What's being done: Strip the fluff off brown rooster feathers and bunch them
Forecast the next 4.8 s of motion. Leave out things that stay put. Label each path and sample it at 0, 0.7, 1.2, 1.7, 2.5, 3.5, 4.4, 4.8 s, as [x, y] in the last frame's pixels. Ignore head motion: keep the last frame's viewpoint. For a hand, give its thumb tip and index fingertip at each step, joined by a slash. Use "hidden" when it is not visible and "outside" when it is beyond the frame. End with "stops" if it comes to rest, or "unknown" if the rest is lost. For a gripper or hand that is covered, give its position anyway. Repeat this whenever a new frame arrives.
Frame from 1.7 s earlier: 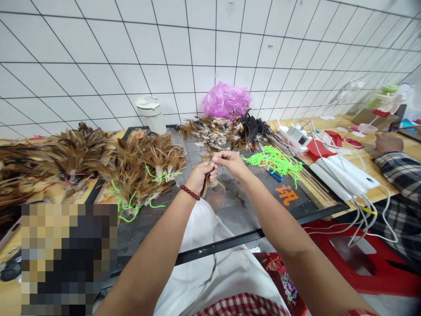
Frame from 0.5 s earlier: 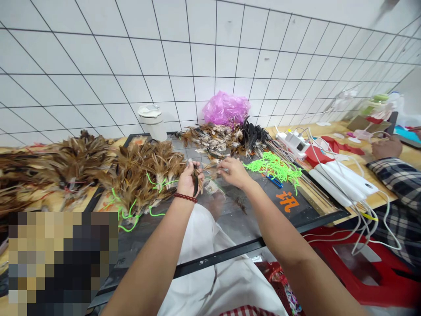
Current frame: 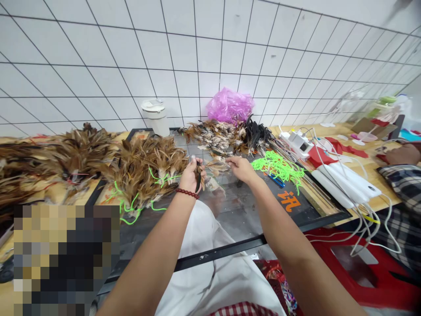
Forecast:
small bunch of brown feathers: [199, 176] [207, 177] [215, 178] [214, 177] [214, 179] [205, 177] [215, 178] [206, 177]
left hand: [198, 156]/[198, 161] [213, 160]/[215, 164] [223, 167]/[224, 174] [221, 164]/[219, 172] [223, 167]/[220, 174] [207, 157]/[207, 162] [222, 165]/[221, 169] [210, 158]/[211, 163]
right hand: [230, 164]/[225, 162] [228, 168]/[227, 171] [224, 164]/[221, 166] [224, 164]/[215, 161] [220, 163]/[217, 166] [228, 167]/[228, 168] [221, 163]/[221, 165] [227, 180]/[223, 177]

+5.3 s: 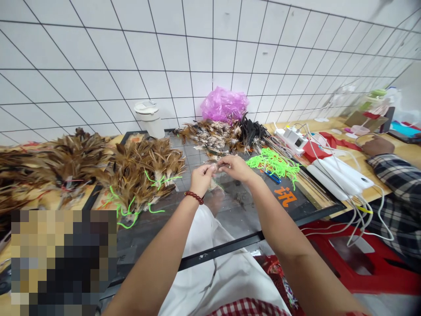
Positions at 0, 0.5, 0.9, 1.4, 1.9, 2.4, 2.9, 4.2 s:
left hand: [215, 167]/[216, 171] [206, 162]/[208, 166] [211, 161]/[210, 166] [215, 164]/[215, 168] [213, 164]/[214, 167] [212, 164]/[213, 167] [213, 164]/[214, 169] [215, 162]/[215, 167]
right hand: [220, 169]/[218, 168] [221, 164]/[219, 165] [219, 162]/[217, 160] [218, 165]/[217, 168] [224, 164]/[220, 162] [224, 166]/[221, 168] [222, 161]/[219, 159] [223, 164]/[221, 166]

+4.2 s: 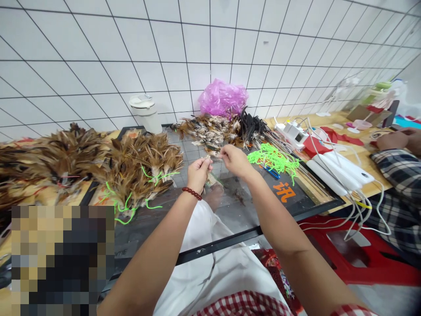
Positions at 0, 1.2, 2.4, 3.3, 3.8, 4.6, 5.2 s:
left hand: [213, 158]/[213, 163] [211, 156]/[211, 161] [199, 152]/[200, 158] [214, 161]/[214, 166] [206, 158]/[209, 160] [211, 161]/[213, 169] [206, 156]/[206, 161]
right hand: [222, 159]/[219, 161] [212, 158]/[215, 160] [223, 163]/[221, 161] [215, 159]/[211, 155] [219, 162]/[218, 163] [216, 157]/[210, 151] [224, 159]/[223, 158]

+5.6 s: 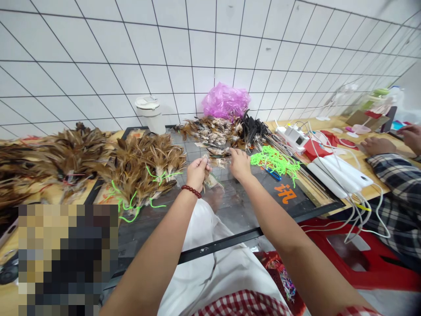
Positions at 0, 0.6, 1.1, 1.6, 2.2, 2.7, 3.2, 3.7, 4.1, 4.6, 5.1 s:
fluffy light brown feather: hidden hidden hidden hidden hidden [220, 156] [220, 157] [219, 158] [215, 167] hidden hidden
left hand: [209, 157]/[209, 161] [209, 156]/[210, 162] [209, 157]/[209, 162] [216, 160]/[214, 166] [218, 163]/[217, 170] [214, 159]/[214, 164] [213, 160]/[214, 164] [209, 157]/[209, 161] [215, 161]/[215, 166] [210, 156]/[210, 162] [221, 161]/[219, 167]
right hand: [232, 159]/[229, 149] [237, 158]/[234, 153] [235, 149]/[232, 146] [218, 165]/[217, 162] [218, 159]/[218, 155] [234, 159]/[232, 155] [229, 153]/[229, 152] [229, 154]/[229, 148] [218, 167]/[214, 165] [224, 158]/[219, 154] [216, 162]/[212, 159]

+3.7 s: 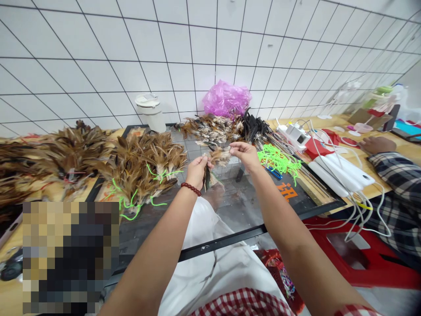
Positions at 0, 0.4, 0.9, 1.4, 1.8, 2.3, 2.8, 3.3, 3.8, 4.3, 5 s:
small bunch of brown feathers: [207, 176] [211, 175] [207, 174] [212, 175] [229, 164] [216, 174] [206, 173] stops
fluffy light brown feather: [220, 156] [215, 165] hidden hidden hidden hidden hidden hidden hidden hidden hidden
left hand: [209, 155]/[210, 160] [216, 159]/[215, 165] [211, 155]/[211, 161] [222, 160]/[219, 166] [212, 154]/[214, 157] [222, 161]/[223, 164] [211, 157]/[211, 160] [208, 156]/[209, 159] [212, 155]/[211, 156] [214, 155]/[216, 158] [210, 156]/[211, 161]
right hand: [229, 152]/[229, 147] [219, 165]/[215, 163] [224, 156]/[220, 152] [217, 160]/[212, 157] [232, 148]/[230, 152] [218, 157]/[220, 160] [234, 154]/[232, 154] [222, 167]/[224, 167] [209, 160]/[216, 165] [209, 164]/[216, 168] [212, 159]/[213, 162]

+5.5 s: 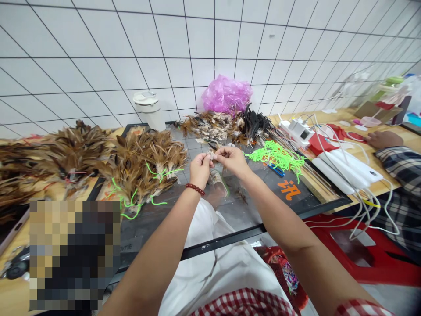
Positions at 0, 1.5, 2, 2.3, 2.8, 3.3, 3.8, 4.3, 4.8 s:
small bunch of brown feathers: [210, 170] [212, 172] [211, 172] [211, 171] [206, 165] [204, 163] [205, 164] [210, 165] [210, 166]
left hand: [211, 156]/[212, 160] [219, 156]/[217, 163] [216, 155]/[214, 164] [215, 156]/[213, 165] [208, 148]/[208, 154] [206, 147]/[206, 151] [208, 149]/[207, 154] [216, 154]/[215, 158] [217, 152]/[216, 158]
right hand: [213, 156]/[215, 158] [219, 154]/[210, 150] [217, 156]/[208, 151] [215, 157]/[208, 150] [227, 147]/[226, 146] [222, 155]/[222, 155] [224, 156]/[218, 156] [223, 152]/[220, 146] [221, 154]/[221, 144]

